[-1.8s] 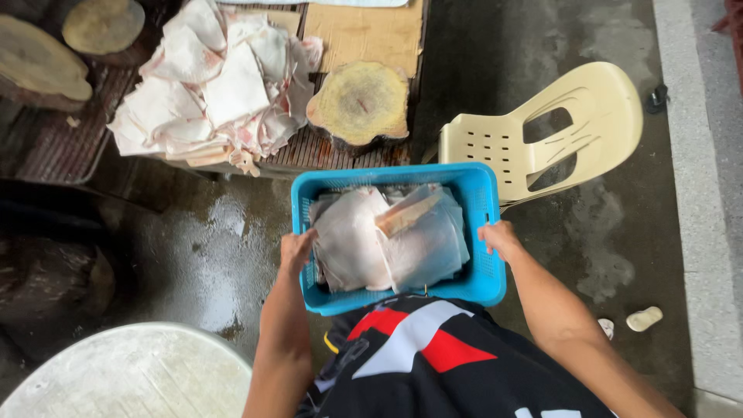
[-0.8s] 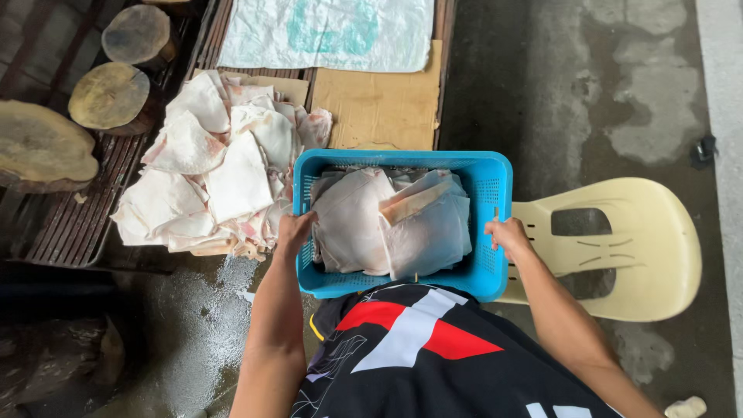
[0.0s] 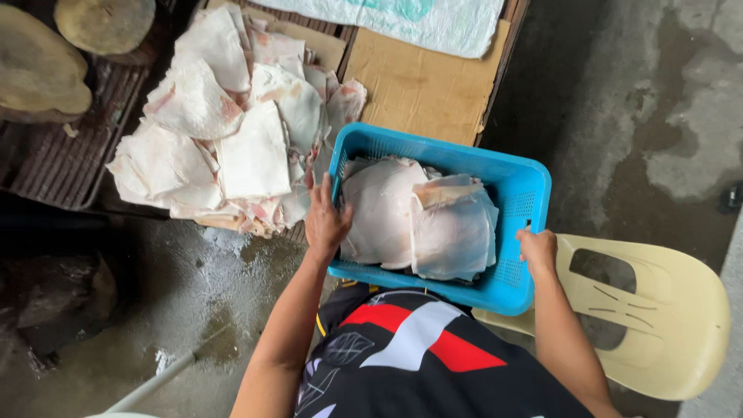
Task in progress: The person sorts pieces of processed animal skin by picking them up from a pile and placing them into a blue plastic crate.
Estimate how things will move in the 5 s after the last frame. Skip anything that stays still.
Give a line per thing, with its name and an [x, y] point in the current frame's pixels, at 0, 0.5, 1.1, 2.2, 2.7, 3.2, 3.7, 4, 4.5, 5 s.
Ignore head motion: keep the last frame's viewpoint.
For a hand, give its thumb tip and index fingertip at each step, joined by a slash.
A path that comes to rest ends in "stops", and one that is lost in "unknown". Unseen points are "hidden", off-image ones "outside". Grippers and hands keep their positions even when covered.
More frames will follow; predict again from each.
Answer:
pink skin sheets with a folded tan edge: [450, 228] [450, 228] [450, 228] [479, 241] [455, 212] [372, 146] [263, 75] [235, 62] stops
smooth pale pink skin sheets: [378, 212] [378, 212] [378, 212] [378, 212] [378, 212] [378, 212] [378, 212] [378, 212] [378, 212] [403, 205]
left hand: [349, 207]/[325, 175] [354, 211]/[335, 171] [390, 182]/[382, 159] [471, 220]/[476, 219] [394, 205]/[402, 188] [291, 132]/[299, 122] [200, 66]/[203, 53] [192, 70]/[169, 48] [300, 101]/[309, 99] [395, 176]/[387, 162]
right hand: [518, 233]/[520, 233] [535, 226]/[537, 232] [487, 202]/[508, 180] [512, 225]/[491, 222] [478, 215]/[479, 186] [359, 127]/[364, 109] [268, 50]/[274, 35] [266, 64]/[273, 46] [388, 84]/[380, 73] [437, 188]/[453, 178]

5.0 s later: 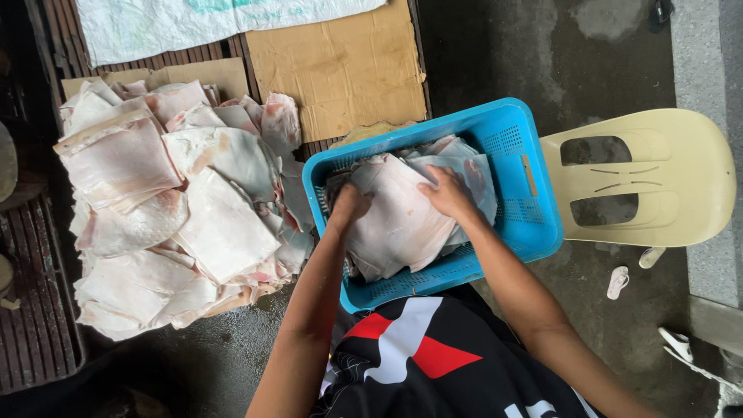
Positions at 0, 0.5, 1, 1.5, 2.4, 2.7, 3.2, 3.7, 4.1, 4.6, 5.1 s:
smooth pale pink skin sheets: [395, 217] [415, 222] [416, 222] [438, 227] [149, 263] [133, 260] stops
white square skin sheets: hidden hidden hidden [389, 221] [389, 221] [389, 221] [414, 210] [427, 224] [441, 197] [378, 160] [206, 210]
left hand: [372, 193]/[356, 180] [388, 218]/[384, 202] [403, 213]/[397, 202] [417, 227]/[422, 210] [121, 313]/[115, 303] [152, 290]/[147, 289] [364, 193]/[363, 184] [407, 217]/[399, 210] [412, 206]/[405, 198] [341, 184]/[346, 178] [167, 264]/[172, 244]
right hand: [421, 187]/[430, 167] [430, 220]/[429, 209] [449, 225]/[445, 211] [460, 204]/[459, 187] [168, 214]/[145, 199] [175, 239]/[164, 235] [429, 167]/[427, 154] [446, 221]/[443, 207] [458, 195]/[455, 178] [481, 150]/[436, 133] [231, 197]/[210, 174]

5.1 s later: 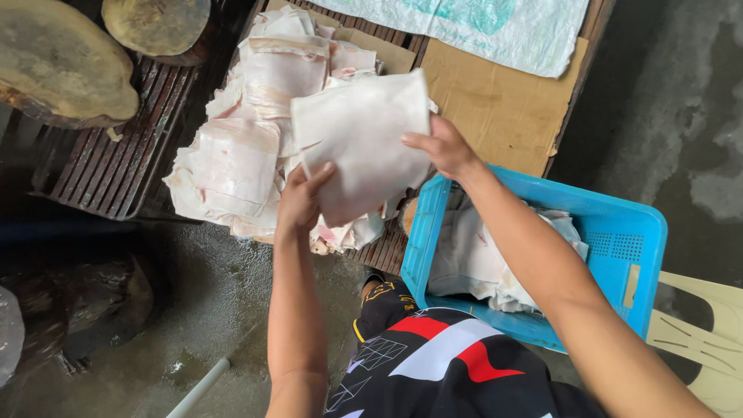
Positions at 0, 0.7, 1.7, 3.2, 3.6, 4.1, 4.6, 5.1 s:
white square skin sheets: [363, 142] [310, 166] stops
white skin sheets with a red patch: hidden [572, 238] [576, 257] [480, 143] [348, 83] [332, 80] stops
ragged pale pink skin sheets: hidden hidden hidden [555, 232] [555, 232] [555, 232] [543, 247] [561, 253]
left hand: [331, 164]/[334, 152] [372, 160]/[373, 152] [600, 271]/[572, 242] [436, 135]/[438, 136] [307, 109]/[287, 92] [391, 100]/[391, 80] [519, 239]/[508, 198] [528, 243]/[523, 220]
right hand: [406, 140]/[397, 114] [429, 163]/[420, 150] [591, 256]/[601, 253] [550, 145]/[547, 119] [400, 70]/[418, 39] [505, 102]/[490, 89] [552, 247]/[566, 241] [559, 242]/[565, 231]

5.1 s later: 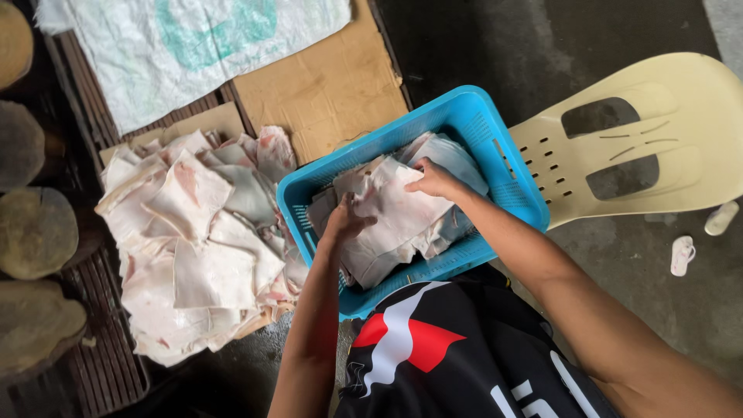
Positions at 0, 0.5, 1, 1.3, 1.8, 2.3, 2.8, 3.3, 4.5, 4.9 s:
ragged pale pink skin sheets: [397, 207] [398, 210] [425, 175] [411, 168] [243, 218] [170, 298] [192, 287] stops
creased pale square skin sheets: hidden hidden hidden hidden [346, 234] [346, 234] [346, 234] [346, 234] [366, 225] [378, 228]
left hand: [373, 218]/[361, 200] [369, 228]/[363, 221] [384, 182]/[383, 175] [369, 182]/[367, 170] [185, 253]/[192, 242] [138, 324]/[127, 325] [166, 243]/[177, 234] [388, 211]/[391, 215] [331, 218]/[313, 196] [339, 230]/[335, 227]
right hand: [404, 191]/[413, 171] [410, 207]/[400, 191] [454, 166]/[445, 157] [442, 157]/[432, 142] [260, 199]/[254, 189] [173, 269]/[152, 248] [207, 210]/[201, 201] [436, 170]/[440, 162] [382, 208]/[396, 198] [391, 210]/[404, 213]

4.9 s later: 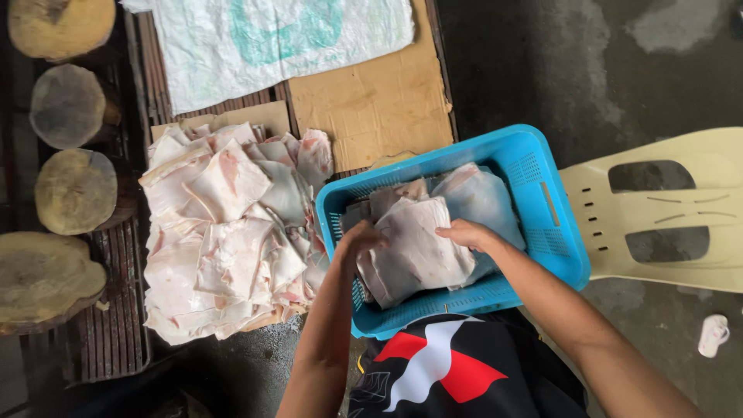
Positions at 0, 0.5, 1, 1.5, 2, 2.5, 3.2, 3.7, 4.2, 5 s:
creased pale square skin sheets: [420, 246] [419, 242] [445, 225] [451, 203] [363, 182] [202, 185] [212, 187] stops
whitish rectangular skin sheets: hidden hidden hidden hidden hidden [465, 222] [465, 222] [466, 227] [406, 226] [408, 233]
left hand: [386, 240]/[382, 235] [405, 247]/[410, 238] [416, 233]/[420, 203] [412, 221]/[412, 194] [293, 216]/[294, 193] [156, 239]/[152, 226] [315, 208]/[327, 210] [459, 231]/[445, 231] [385, 218]/[376, 211] [380, 226]/[375, 211]
right hand: [439, 231]/[449, 237] [461, 205]/[450, 215] [484, 221]/[469, 212] [485, 209]/[472, 194] [372, 184]/[365, 169] [202, 165]/[221, 139] [374, 188]/[367, 183] [479, 207]/[495, 199] [437, 213]/[444, 212] [415, 231]/[410, 225]

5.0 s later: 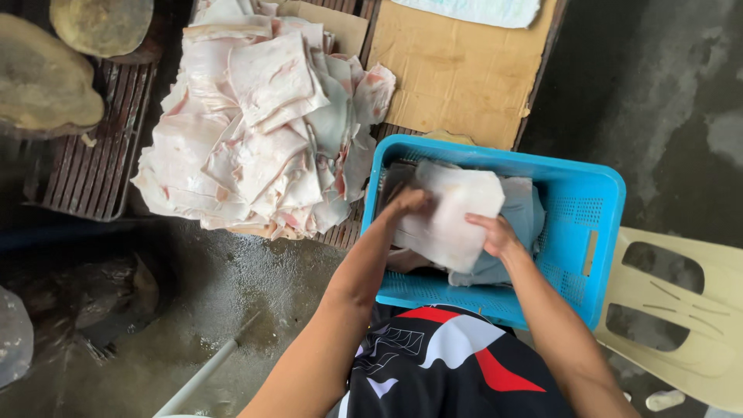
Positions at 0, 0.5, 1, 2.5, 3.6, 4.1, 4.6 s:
whitish rectangular skin sheets: [450, 216] [488, 207] [239, 130] [241, 147] stops
stack of large pink and small white skin sheets: hidden hidden hidden [503, 232] [545, 220] [479, 186] [213, 102]
left hand: [434, 199]/[431, 182] [452, 193]/[477, 203] [190, 153]/[180, 143] [462, 216]/[448, 185] [506, 219]/[512, 203] [440, 186]/[450, 166] [189, 132]/[175, 98]
right hand: [469, 218]/[461, 210] [514, 203]/[486, 176] [249, 110]/[245, 65] [508, 235]/[505, 223] [566, 228]/[559, 215] [514, 199]/[509, 180] [262, 101]/[256, 60]

